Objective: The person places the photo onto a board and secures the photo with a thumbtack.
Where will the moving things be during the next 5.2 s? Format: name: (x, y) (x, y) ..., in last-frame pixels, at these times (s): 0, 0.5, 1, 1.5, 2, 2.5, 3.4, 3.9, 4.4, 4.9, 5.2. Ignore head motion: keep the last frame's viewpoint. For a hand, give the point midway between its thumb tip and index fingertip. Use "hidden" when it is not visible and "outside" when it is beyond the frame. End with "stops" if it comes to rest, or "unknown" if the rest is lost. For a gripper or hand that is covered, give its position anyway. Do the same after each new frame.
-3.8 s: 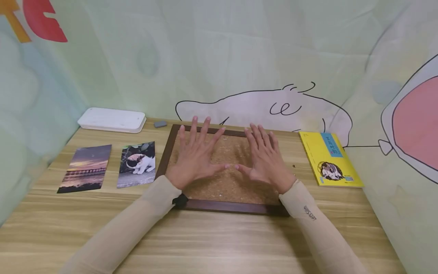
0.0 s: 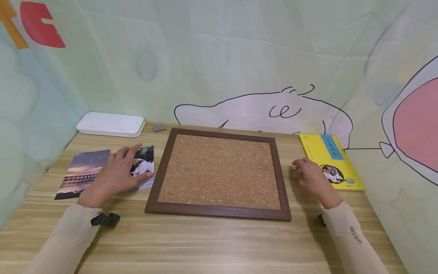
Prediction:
cat photo: (140, 167) (140, 167) (140, 166) (137, 165) (136, 161) (138, 153) (176, 154) (188, 156) (196, 159) (197, 162) (197, 163)
small thumbtack: hidden (294, 173) (293, 173) (293, 169) (292, 165) (288, 161) (274, 159) (266, 155) (258, 154) (247, 152) (238, 149)
left hand: (140, 158) (139, 160) (135, 162) (131, 160) (122, 152) (124, 144) (163, 146) (176, 148) (184, 150) (185, 155) (186, 157)
right hand: (284, 169) (284, 174) (284, 174) (283, 170) (284, 164) (279, 162) (266, 159) (258, 156) (250, 153) (239, 152) (230, 150)

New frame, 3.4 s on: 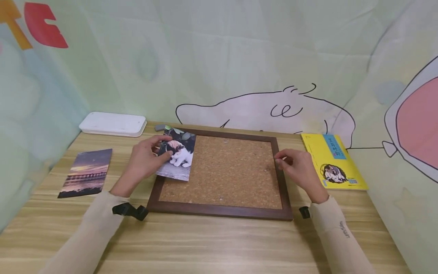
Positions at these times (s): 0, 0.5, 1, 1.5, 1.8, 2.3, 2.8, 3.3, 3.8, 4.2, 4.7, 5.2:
cat photo: (177, 154) (189, 155) (197, 158) (198, 161) stops
small thumbtack: (275, 158) (268, 155) (260, 153) (248, 152) (239, 149) (222, 151) (212, 151) (205, 149) (202, 150) stops
left hand: (164, 145) (177, 148) (185, 150) (186, 154) (187, 156) stops
right hand: (267, 158) (259, 155) (251, 153) (240, 152) (231, 150) (214, 151) (204, 151) (198, 149) (194, 149) stops

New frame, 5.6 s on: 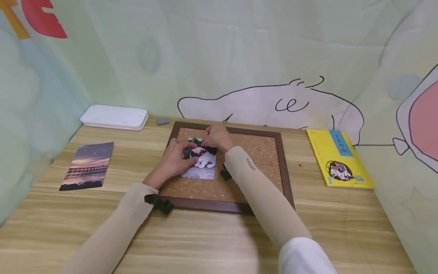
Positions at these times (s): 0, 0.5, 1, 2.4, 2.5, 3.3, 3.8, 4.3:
left hand: (188, 153) (189, 153) (189, 153) (182, 145) (180, 145) (161, 143) (153, 147) (144, 147)
right hand: (198, 142) (199, 142) (195, 146) (234, 145) (237, 146) (260, 148) (270, 151) (279, 155)

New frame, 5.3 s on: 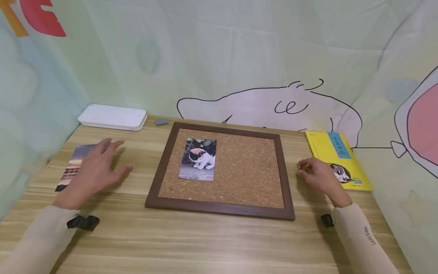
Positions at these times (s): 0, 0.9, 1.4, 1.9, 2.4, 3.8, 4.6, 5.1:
sunset bridge photo: (77, 163) (89, 164) (89, 164) (89, 166) (96, 164) (127, 157) (147, 154) (165, 152)
small thumbtack: (299, 167) (298, 167) (298, 168) (298, 169) (298, 169) (296, 163) (291, 161) (284, 160)
left hand: (122, 153) (88, 157) (83, 160) (77, 158) (76, 152) (112, 142) (132, 141) (147, 137)
right hand: (288, 167) (288, 166) (289, 168) (289, 167) (289, 168) (287, 162) (282, 159) (275, 158)

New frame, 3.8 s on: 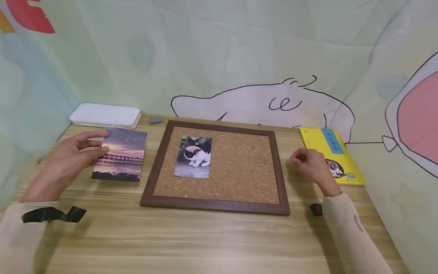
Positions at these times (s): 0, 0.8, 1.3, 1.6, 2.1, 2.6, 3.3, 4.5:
sunset bridge photo: (120, 155) (141, 151) (159, 149) (166, 149) (176, 149) (191, 150) (207, 154) (235, 157)
small thumbtack: (291, 159) (286, 156) (279, 156) (274, 154) (267, 152) (266, 149) (262, 148) (256, 146)
left hand: (105, 141) (126, 139) (141, 135) (148, 136) (158, 136) (173, 138) (190, 139) (217, 144)
right hand: (282, 159) (277, 155) (270, 155) (265, 154) (259, 151) (256, 147) (253, 146) (248, 146)

